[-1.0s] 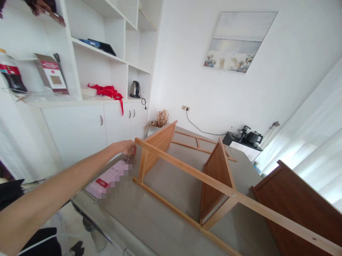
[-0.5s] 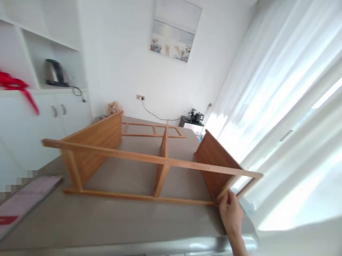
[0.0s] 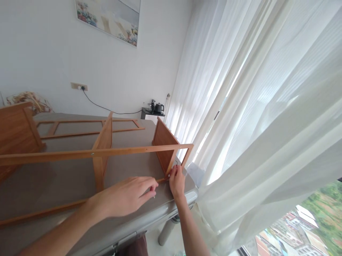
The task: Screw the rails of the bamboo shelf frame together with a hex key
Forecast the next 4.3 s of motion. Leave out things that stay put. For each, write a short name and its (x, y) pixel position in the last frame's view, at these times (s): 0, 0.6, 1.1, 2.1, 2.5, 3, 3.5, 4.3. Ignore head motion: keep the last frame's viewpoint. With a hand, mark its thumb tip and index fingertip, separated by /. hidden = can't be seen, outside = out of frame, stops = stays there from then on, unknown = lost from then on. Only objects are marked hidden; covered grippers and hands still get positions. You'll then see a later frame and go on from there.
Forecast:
small metal hex key: (176, 164) (175, 163) (177, 166) (158, 169) (160, 169) (160, 168) (158, 168) hidden
silver screw: hidden (164, 178) (161, 174) (155, 166) (157, 165) (157, 166) (156, 166) (164, 181)
right hand: (175, 168)/(171, 171) (174, 167)/(171, 172) (176, 169)/(172, 170) (156, 173)/(154, 177) (157, 173)/(154, 177) (158, 172)/(155, 176) (156, 172)/(154, 178) (162, 184)/(164, 181)

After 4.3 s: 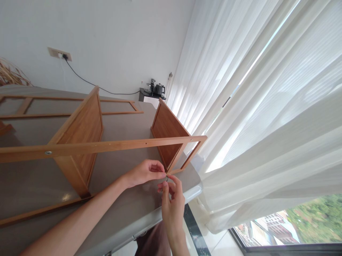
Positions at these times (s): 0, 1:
right hand: (165, 182)/(167, 177) (171, 178)/(171, 178)

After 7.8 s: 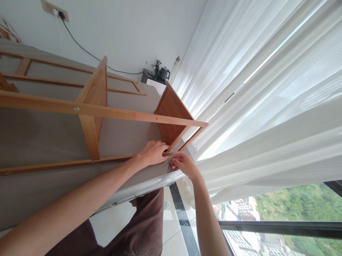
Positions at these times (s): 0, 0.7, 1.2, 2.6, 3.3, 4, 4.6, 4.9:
small metal hex key: (170, 166) (179, 158) (185, 158) (184, 158) (171, 160) stops
right hand: (170, 159)/(172, 160) (187, 164)/(185, 163) (191, 165)/(186, 164) (181, 160)/(181, 160) (173, 159)/(173, 161) (173, 158)/(173, 160) (173, 159)/(170, 161) (172, 160)/(168, 162)

